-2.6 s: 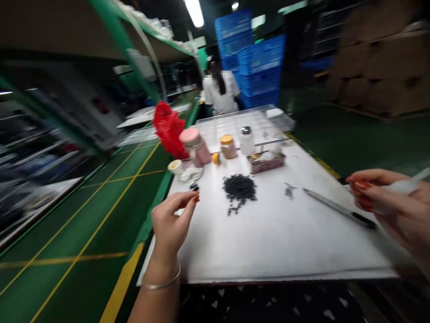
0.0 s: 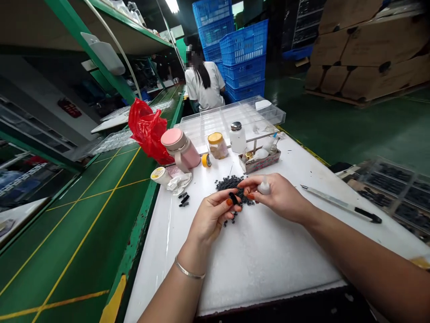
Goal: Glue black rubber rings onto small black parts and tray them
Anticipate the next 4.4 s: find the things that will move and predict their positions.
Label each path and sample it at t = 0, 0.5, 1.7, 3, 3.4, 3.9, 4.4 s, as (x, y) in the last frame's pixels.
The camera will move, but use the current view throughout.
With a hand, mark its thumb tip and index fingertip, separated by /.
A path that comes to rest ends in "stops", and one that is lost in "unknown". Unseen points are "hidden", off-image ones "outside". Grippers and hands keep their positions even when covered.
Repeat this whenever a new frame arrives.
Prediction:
white glue bottle: (264, 188) (266, 189) (259, 191) (270, 176) (267, 180) (264, 177) (267, 179)
left hand: (236, 199)/(237, 191) (235, 200)/(234, 187) (240, 203)/(237, 189) (237, 201)/(233, 195) (238, 203)/(230, 186) stops
right hand: (250, 194)/(241, 191) (246, 198)/(246, 196) (243, 200)/(248, 197) (259, 183)/(263, 175) (257, 184)/(260, 179) stops

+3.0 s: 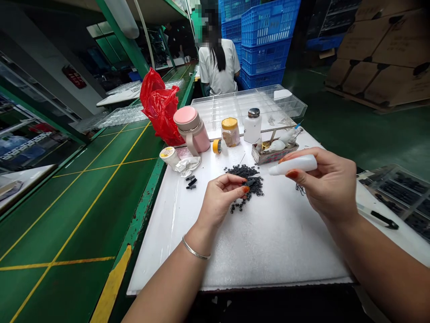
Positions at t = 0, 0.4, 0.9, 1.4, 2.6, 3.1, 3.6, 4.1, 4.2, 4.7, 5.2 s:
white glue bottle: (296, 165) (290, 169) (287, 166) (290, 168) (289, 169) (290, 169) (292, 167) (289, 168) (289, 168) (290, 167) (301, 158)
left hand: (251, 188)/(246, 182) (252, 191)/(243, 172) (252, 189)/(241, 169) (252, 190)/(242, 171) stops
right hand: (281, 171)/(286, 164) (279, 172)/(281, 168) (280, 169)/(280, 167) (280, 171)/(281, 169) (276, 174)/(279, 170) (277, 173)/(280, 170) (283, 171)/(283, 166) (278, 172)/(280, 169) (277, 172)/(279, 168) (280, 171)/(281, 168) (299, 158)/(293, 158)

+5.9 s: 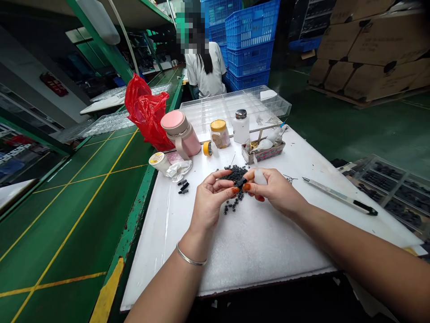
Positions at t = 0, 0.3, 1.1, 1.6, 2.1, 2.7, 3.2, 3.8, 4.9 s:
white glue bottle: (259, 178) (260, 197) (268, 176) (267, 180) (265, 182) (266, 181) (267, 184) stops
small black plastic part: (241, 183) (244, 189) (248, 190) (248, 191) (247, 193) (246, 191) (246, 192) stops
left hand: (239, 189)/(229, 173) (242, 190)/(234, 172) (222, 177)/(217, 167) (219, 179)/(217, 173) (223, 197)/(229, 196) (225, 193)/(231, 193) (231, 185)/(231, 181) (231, 185)/(226, 185) (230, 187)/(223, 189)
right hand: (242, 188)/(245, 185) (244, 184)/(243, 199) (246, 188)/(254, 192) (248, 186)/(257, 195) (247, 186)/(257, 195) (246, 186)/(256, 194) (246, 189)/(255, 197) stops

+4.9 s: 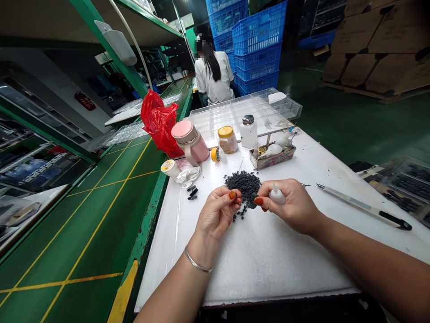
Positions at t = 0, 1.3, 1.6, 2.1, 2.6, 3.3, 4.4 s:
white glue bottle: (277, 195) (272, 201) (272, 201) (272, 194) (270, 193) (267, 204) (272, 195)
small black plastic part: (252, 203) (249, 208) (249, 208) (250, 209) (257, 215) (260, 232) (250, 195)
left hand: (237, 195)/(230, 197) (242, 199)/(239, 198) (244, 200)/(239, 198) (247, 203)/(239, 200) (255, 213)/(245, 210) (253, 234)/(244, 210) (254, 203)/(247, 186)
right hand: (255, 199)/(265, 208) (249, 205)/(260, 212) (248, 205)/(260, 212) (248, 205)/(262, 213) (257, 209)/(267, 213) (255, 225)/(267, 228) (252, 197)/(260, 206)

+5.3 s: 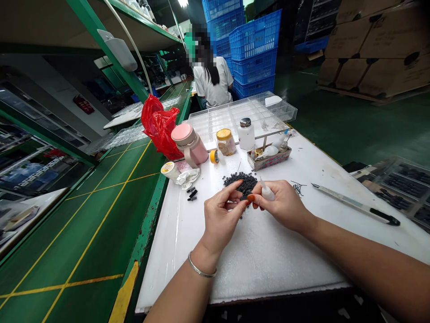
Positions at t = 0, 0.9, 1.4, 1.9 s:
left hand: (249, 201)/(243, 183) (252, 203)/(241, 188) (251, 202)/(244, 192) (251, 201)/(242, 188)

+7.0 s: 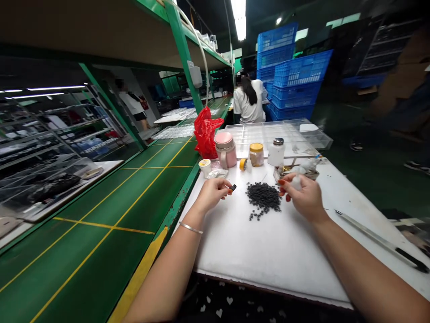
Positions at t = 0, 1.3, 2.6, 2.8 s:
white glue bottle: (296, 183) (315, 194) (274, 195) (272, 195)
small black plastic part: (232, 188) (256, 189) stops
left hand: (230, 191)/(233, 189) (258, 193)/(255, 191) stops
right hand: (280, 180)/(284, 184) (318, 202)/(316, 200) (265, 194)/(260, 190) (266, 193)/(260, 191)

